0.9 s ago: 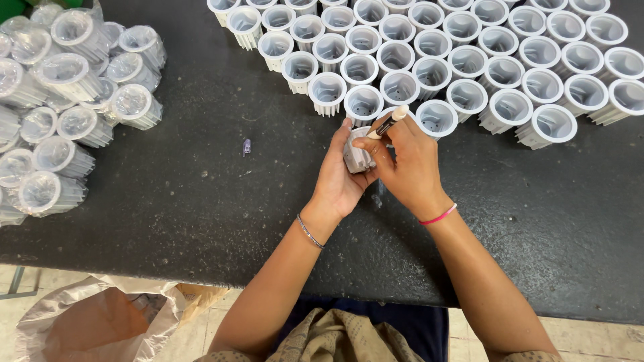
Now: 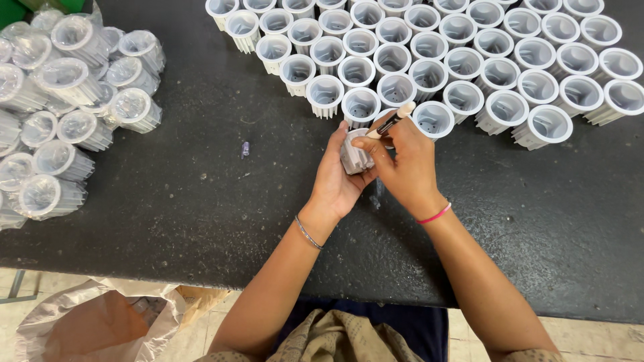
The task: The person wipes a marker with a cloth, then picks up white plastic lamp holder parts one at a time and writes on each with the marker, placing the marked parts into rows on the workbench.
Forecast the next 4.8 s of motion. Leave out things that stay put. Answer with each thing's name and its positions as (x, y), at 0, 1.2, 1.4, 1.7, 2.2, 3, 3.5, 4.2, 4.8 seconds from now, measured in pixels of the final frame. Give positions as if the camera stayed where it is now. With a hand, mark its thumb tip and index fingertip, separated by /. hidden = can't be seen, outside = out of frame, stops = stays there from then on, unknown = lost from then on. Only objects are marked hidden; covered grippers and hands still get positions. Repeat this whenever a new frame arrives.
black and white marker: (390, 122) (419, 115) (425, 112) (405, 116) (395, 131) (393, 139) (396, 126) (385, 127) (386, 131)
right hand: (358, 140)/(375, 131) (378, 125)/(380, 111) (380, 126)/(379, 113) (374, 137)/(374, 129) (372, 144)/(367, 140) (374, 144)/(367, 141) (370, 143)/(366, 136) (362, 148)/(369, 136) (361, 146)/(369, 140)

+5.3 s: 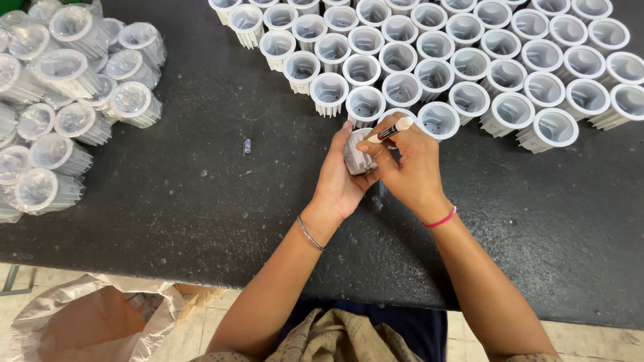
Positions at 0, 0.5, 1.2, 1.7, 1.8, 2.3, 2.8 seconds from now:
black and white marker: (387, 133) (390, 125) (395, 112) (388, 128) (387, 132) (383, 142) (392, 108)
right hand: (363, 144)/(371, 139) (365, 143)/(372, 133) (371, 142)/(372, 131) (382, 147)/(371, 138) (381, 148)/(369, 139) (378, 146)/(368, 139) (367, 139)/(370, 129)

